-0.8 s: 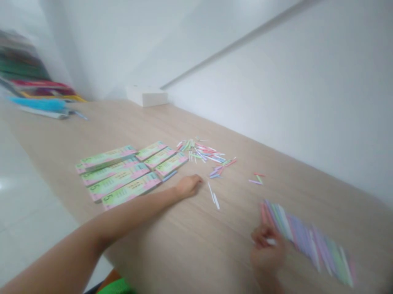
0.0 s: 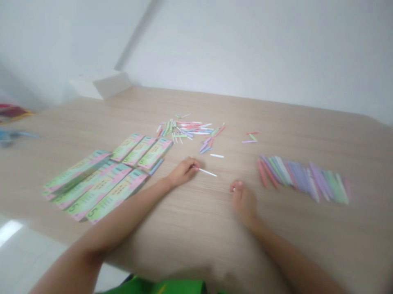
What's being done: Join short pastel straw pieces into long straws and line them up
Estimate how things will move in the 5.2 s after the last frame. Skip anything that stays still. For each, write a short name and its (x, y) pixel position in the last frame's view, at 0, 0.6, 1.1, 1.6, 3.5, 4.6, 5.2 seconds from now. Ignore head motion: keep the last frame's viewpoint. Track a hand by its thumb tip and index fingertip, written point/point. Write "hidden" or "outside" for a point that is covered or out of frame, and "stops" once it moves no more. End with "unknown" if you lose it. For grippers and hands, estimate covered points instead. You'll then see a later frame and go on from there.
thin white straw piece: (207, 172) (218, 190) (221, 194) (221, 198) hidden (256, 183) (261, 192)
wide white tube piece: (234, 189) (231, 201) hidden hidden (247, 214) (248, 199) (252, 204)
left hand: (200, 168)/(199, 169) (209, 183)/(209, 185) (209, 188)/(210, 187) (210, 191)/(211, 190) (237, 224)/(237, 176) (201, 142)/(201, 143) (190, 140)/(189, 140)
right hand: (236, 183)/(229, 193) (232, 190)/(228, 203) (232, 191)/(228, 200) (230, 192)/(229, 202) (251, 207)/(239, 219) (259, 179)/(246, 192) (264, 186)/(244, 200)

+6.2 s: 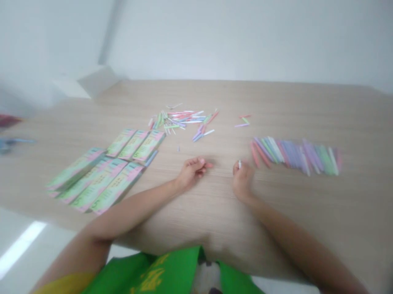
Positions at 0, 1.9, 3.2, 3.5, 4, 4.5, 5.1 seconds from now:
thin white straw piece: (239, 164) (226, 173) (269, 171) (281, 168) (250, 187) (236, 168) (229, 161)
wide white tube piece: hidden hidden (255, 187) (264, 184) (240, 197) (226, 189) (216, 173)
left hand: (207, 160)/(205, 165) (226, 178)/(224, 167) (225, 165)/(224, 165) (190, 140)/(189, 140) (223, 173)/(228, 170) (223, 191)/(227, 203) (213, 184)/(213, 178)
right hand: (241, 159)/(235, 172) (233, 165)/(224, 184) (274, 160)/(252, 181) (297, 160)/(253, 168) (270, 171)/(248, 184) (235, 160)/(221, 156) (218, 158)/(220, 159)

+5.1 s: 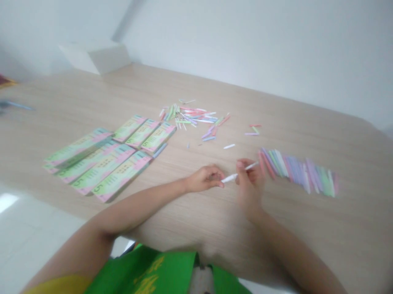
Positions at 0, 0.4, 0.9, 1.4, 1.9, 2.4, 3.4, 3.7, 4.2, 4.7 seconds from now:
thin white straw piece: (247, 168) (247, 178) (241, 170) (236, 166) (234, 166) (274, 169) (250, 162) (246, 156) (256, 156) (257, 166)
wide white tube piece: (230, 178) (230, 183) (227, 177) (226, 177) (225, 178) (261, 178) (241, 171) (240, 162) (244, 163) (248, 175)
short tapered white tube piece: (229, 146) (229, 146) (229, 146) (229, 146) (229, 146) hidden hidden hidden hidden (207, 154)
left hand: (226, 188)/(224, 181) (226, 191)/(225, 186) (223, 185)/(226, 185) (224, 182)/(224, 187) (224, 184)/(225, 186) (220, 179)/(222, 175) (226, 190)/(220, 182) (224, 195)/(222, 177) (225, 185)/(223, 182) (205, 155)/(202, 163)
right hand: (238, 163)/(236, 164) (246, 177)/(240, 175) (237, 169)/(235, 170) (234, 164)/(231, 165) (229, 177)/(224, 172) (259, 179)/(258, 182) (239, 171)/(236, 172) (236, 163)/(234, 164) (240, 166)/(241, 165) (244, 171)/(246, 173)

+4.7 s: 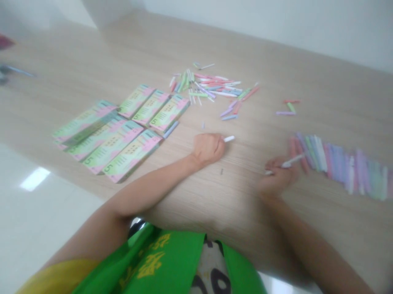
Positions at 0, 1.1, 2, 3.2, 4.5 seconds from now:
thin white straw piece: (296, 158) (245, 164) (244, 166) (242, 169) (242, 174)
wide white tube piece: (279, 167) (255, 169) (253, 171) hidden hidden
short tapered white tube piece: (229, 139) (232, 152) (231, 157) (241, 166) (243, 167)
left hand: (224, 138)/(219, 147) (231, 145)/(227, 152) (229, 148)/(224, 154) (237, 164)/(238, 164) (239, 171)/(243, 148)
right hand: (274, 162)/(277, 165) (253, 169)/(250, 176) (252, 171)/(248, 176) (248, 172)/(247, 170) (242, 178)/(237, 174)

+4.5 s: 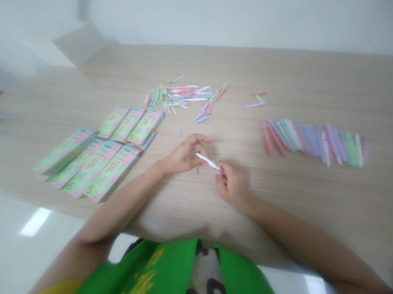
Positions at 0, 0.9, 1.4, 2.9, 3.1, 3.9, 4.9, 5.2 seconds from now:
thin white straw piece: (217, 168) (205, 156) (208, 164) hidden hidden (208, 169) (223, 149) (217, 154)
wide white tube piece: hidden (221, 166) (223, 168) hidden hidden (232, 177) (241, 158) (238, 163)
short tapered white tube piece: (206, 160) (189, 144) (199, 157) hidden (189, 152) (196, 160) (183, 139) (174, 131)
left hand: (210, 166)/(212, 144) (193, 146)/(193, 143) (205, 161)/(205, 158) unknown
right hand: (219, 173)/(216, 169) (221, 165)/(214, 168) (216, 164)/(213, 170) unknown

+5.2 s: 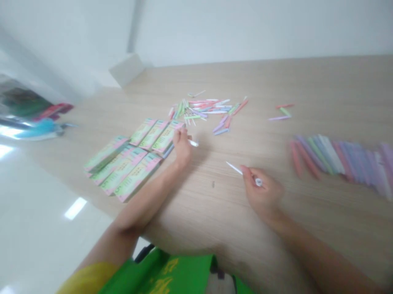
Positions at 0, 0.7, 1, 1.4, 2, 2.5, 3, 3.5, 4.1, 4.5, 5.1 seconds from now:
thin white straw piece: (235, 169) (232, 182) (228, 183) (231, 183) (241, 179) (238, 181) (221, 175) (224, 180) (232, 177) hidden hidden
wide white tube piece: (258, 181) (259, 201) (254, 201) (247, 190) (257, 184) (244, 185) (234, 185) (232, 187) (237, 181) (236, 179) (241, 185)
short tapered white tube piece: (193, 143) (213, 166) (215, 170) (223, 175) (233, 170) (228, 167) (207, 163) (211, 166) (225, 169) (227, 169) (233, 173)
left hand: (188, 129)/(189, 134) (211, 146)/(213, 153) (213, 149)/(214, 156) (221, 158)/(217, 154) (230, 161)/(237, 159) (231, 164)/(231, 166) (211, 162)/(211, 162) (217, 165)/(216, 169) (235, 173)/(229, 179) (236, 174)/(235, 174) (239, 180)/(240, 157)
right hand: (242, 169)/(245, 175) (243, 188)/(241, 190) (238, 186)/(238, 188) (238, 181)/(234, 186) (248, 173)/(246, 174) (248, 176)/(246, 173) (235, 189)/(233, 179) (234, 190)/(232, 180) (239, 184)/(239, 174) (238, 183)/(239, 173) (239, 183)/(235, 182)

